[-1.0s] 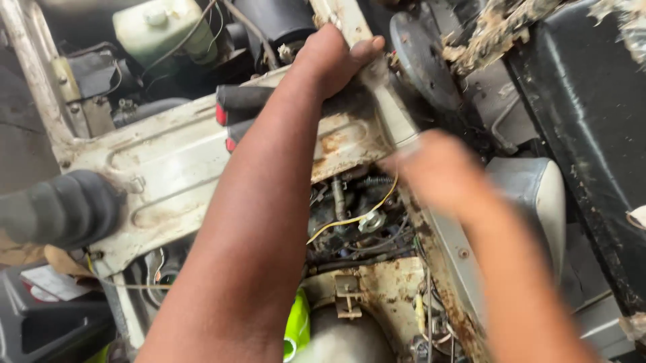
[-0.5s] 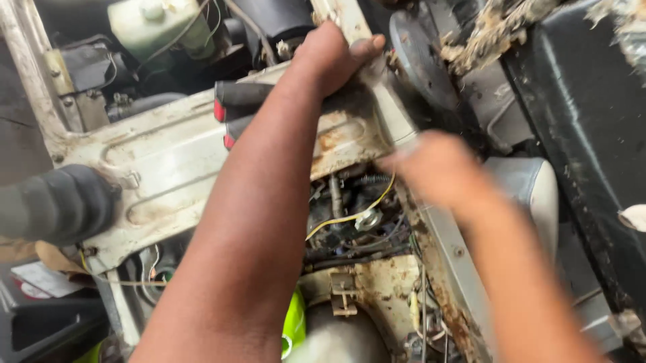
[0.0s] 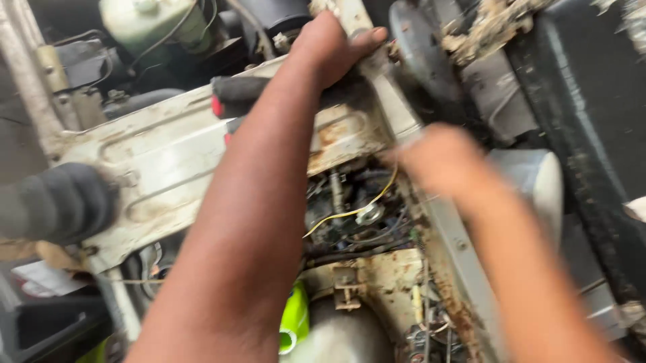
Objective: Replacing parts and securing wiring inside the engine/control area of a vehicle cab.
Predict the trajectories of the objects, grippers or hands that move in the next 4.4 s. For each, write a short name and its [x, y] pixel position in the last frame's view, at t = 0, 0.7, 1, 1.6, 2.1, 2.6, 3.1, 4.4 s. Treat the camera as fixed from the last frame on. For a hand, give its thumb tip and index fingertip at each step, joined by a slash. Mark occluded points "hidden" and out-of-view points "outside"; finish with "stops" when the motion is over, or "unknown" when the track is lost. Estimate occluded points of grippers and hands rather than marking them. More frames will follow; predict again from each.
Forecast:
silver ratchet wrench: [390, 101] [401, 103] [350, 106] [366, 110] [363, 110] [386, 107] [392, 109] [382, 133]
left hand: [376, 40]/[340, 31] [377, 43]/[352, 23] [380, 41]/[353, 37] [375, 37]/[345, 26] [377, 36]/[338, 44] [380, 31]/[360, 22] [387, 31]/[350, 57] [383, 72]/[358, 66]
right hand: [387, 156]/[383, 152] [413, 138]/[419, 130] [330, 149]/[329, 150] [360, 149]/[360, 165] [354, 147]/[351, 153] [388, 137]/[391, 156] [394, 140]/[395, 167] [379, 164]/[385, 189]

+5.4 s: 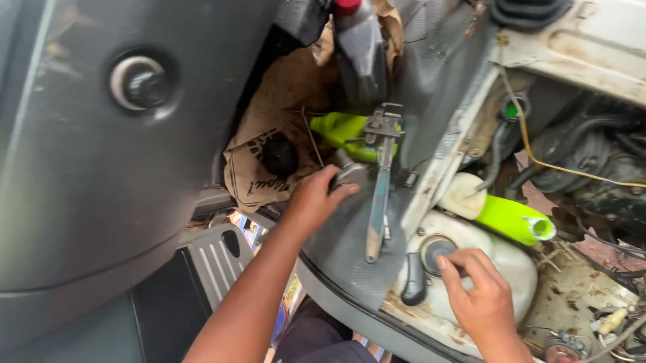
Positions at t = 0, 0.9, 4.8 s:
silver ratchet wrench: [341, 176] hidden [320, 195]
left hand: [360, 190]/[346, 177] [410, 179]/[401, 170] [321, 117]/[321, 113]
right hand: [443, 263]/[450, 262] outside unknown

